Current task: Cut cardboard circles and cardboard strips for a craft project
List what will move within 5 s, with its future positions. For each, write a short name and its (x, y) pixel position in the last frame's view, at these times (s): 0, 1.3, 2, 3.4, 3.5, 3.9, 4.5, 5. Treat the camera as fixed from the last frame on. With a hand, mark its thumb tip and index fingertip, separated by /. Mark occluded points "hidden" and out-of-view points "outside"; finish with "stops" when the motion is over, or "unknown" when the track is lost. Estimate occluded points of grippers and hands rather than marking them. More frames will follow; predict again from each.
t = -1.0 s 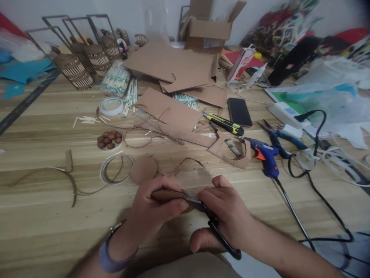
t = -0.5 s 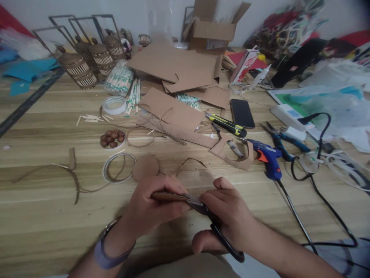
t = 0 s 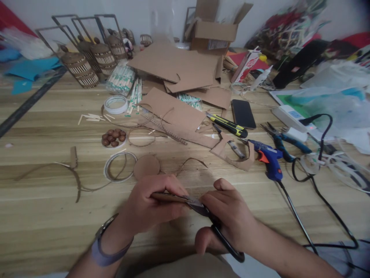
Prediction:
black-handled scissors: (212, 219) (213, 219) (209, 209) (209, 210) (209, 210) (212, 214) stops
cardboard circle: (170, 198) (173, 198) (173, 189) (172, 190) (173, 190) (172, 192) (170, 194) (172, 197)
left hand: (190, 210)/(186, 205) (192, 208)/(185, 206) (191, 189)/(182, 186) (191, 193)/(187, 192) (192, 195)/(186, 196) (193, 204)/(186, 202) (191, 207)/(186, 204) (191, 207)/(180, 211)
right hand: (195, 256)/(210, 221) (198, 258)/(210, 221) (186, 238)/(205, 209) (197, 245)/(204, 211) (195, 249)/(204, 210) (199, 254)/(207, 216) (195, 258)/(204, 215) (198, 261)/(205, 215)

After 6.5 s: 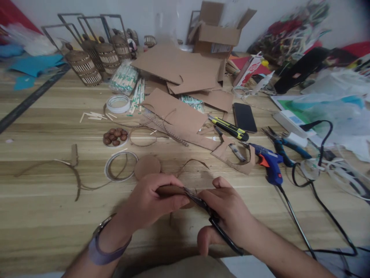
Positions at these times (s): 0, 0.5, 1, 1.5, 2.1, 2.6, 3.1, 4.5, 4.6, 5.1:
black-handled scissors: (211, 214) (211, 216) (209, 214) (210, 217) (212, 207) (212, 207) (211, 206) (209, 208) stops
cardboard circle: (173, 192) (173, 192) (175, 194) (175, 197) (178, 190) (177, 193) (178, 193) (177, 197) (177, 198) (177, 200)
left hand: (191, 199)/(185, 201) (192, 202)/(187, 201) (189, 205)/(186, 205) (191, 204)/(184, 210) (191, 184)/(188, 180) (191, 185)/(188, 184) (191, 189)/(188, 185) (192, 195)/(192, 194) (191, 196)/(193, 194) (191, 198)/(189, 196)
right hand: (197, 260)/(206, 214) (195, 255)/(208, 218) (192, 258)/(202, 211) (191, 256)/(209, 216) (207, 225)/(201, 212) (213, 226)/(198, 213) (209, 221)/(203, 218) (209, 228)/(200, 218) (207, 227)/(202, 218) (206, 226)/(200, 217)

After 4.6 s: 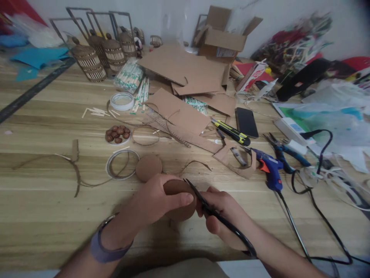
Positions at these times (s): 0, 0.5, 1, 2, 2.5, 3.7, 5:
black-handled scissors: (211, 211) (210, 212) (219, 200) (223, 194) (224, 189) (221, 187) (223, 156)
cardboard circle: (179, 199) (179, 202) (192, 191) (196, 192) (197, 194) (149, 164) (56, 204)
cardboard circle: (149, 167) (149, 167) (149, 167) (149, 167) (149, 167) (148, 171) (81, 200)
left hand: (194, 198)/(195, 196) (194, 200)/(191, 197) (189, 183)/(180, 180) (185, 181)/(187, 171) (184, 173)/(183, 163) (144, 181)/(147, 171) (182, 213)/(176, 170)
right hand: (210, 229)/(202, 221) (210, 229)/(200, 219) (196, 198)/(201, 201) (204, 186)/(210, 196) (204, 179)/(208, 183) (209, 179)/(202, 191) (209, 157)/(219, 147)

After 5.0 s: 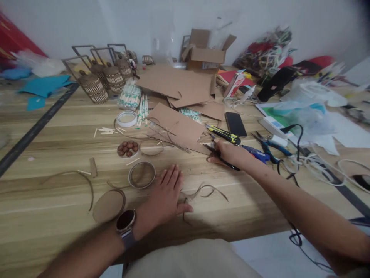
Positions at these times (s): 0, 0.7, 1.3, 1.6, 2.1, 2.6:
short curved cardboard trimming: (208, 186) (197, 196) (182, 189) stops
thin wavy cardboard trimming: (120, 188) (120, 188) (126, 169) (122, 155) (90, 147) (171, 184)
left hand: (193, 209)/(182, 173) (185, 200)/(182, 177) (134, 169)/(135, 173) (127, 157)/(122, 159) (100, 150)/(92, 154) (168, 181)/(171, 185)
right hand: (208, 158)/(216, 149) (195, 200)/(195, 170) (187, 202)/(183, 184) (186, 201)/(183, 184) (186, 201)/(183, 182) (185, 196)/(177, 182)

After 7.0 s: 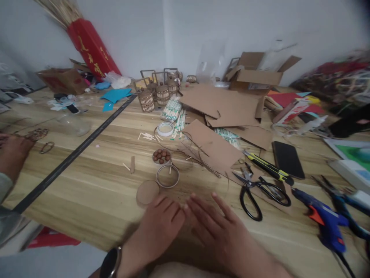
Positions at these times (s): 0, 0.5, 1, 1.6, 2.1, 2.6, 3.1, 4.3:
narrow corrugated cardboard strip: (205, 166) (205, 166) (205, 166) (205, 166) (194, 155) (194, 157) hidden (192, 210)
bunch of looped cardboard trimmings: (185, 156) (185, 156) (185, 156) (185, 156) (195, 153) (191, 148) (188, 148) (152, 134)
left hand: (176, 208)/(178, 216) (157, 198)/(152, 190) (146, 189)/(142, 182) (157, 178)/(152, 171) (177, 155)/(181, 154) (182, 143)/(180, 140) unknown
right hand: (205, 230)/(188, 221) (210, 221)/(205, 210) (191, 197)/(188, 195) (208, 168)/(211, 168) (215, 170)/(214, 172) (220, 162)/(220, 169) (212, 155)/(213, 163) (155, 138)/(155, 132)

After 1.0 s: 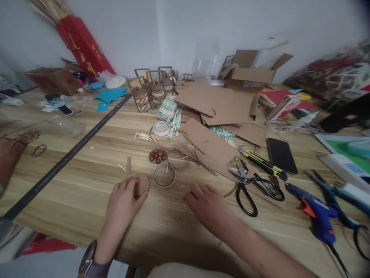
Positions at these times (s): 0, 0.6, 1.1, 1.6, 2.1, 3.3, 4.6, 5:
narrow corrugated cardboard strip: (202, 164) (202, 164) (191, 153) (190, 155) hidden (188, 208) (260, 238) (198, 171)
bunch of looped cardboard trimmings: (181, 154) (181, 154) (191, 152) (187, 147) (184, 147) (147, 134) (151, 135) (151, 135)
left hand: (143, 190)/(138, 182) (153, 178)/(149, 172) (174, 155)/(178, 153) (177, 142)/(176, 139) unknown
right hand: (188, 196)/(184, 194) (204, 166)/(207, 166) (212, 168)/(210, 170) (215, 160)/(215, 167) (207, 153)/(209, 161) (150, 138)/(151, 132) unknown

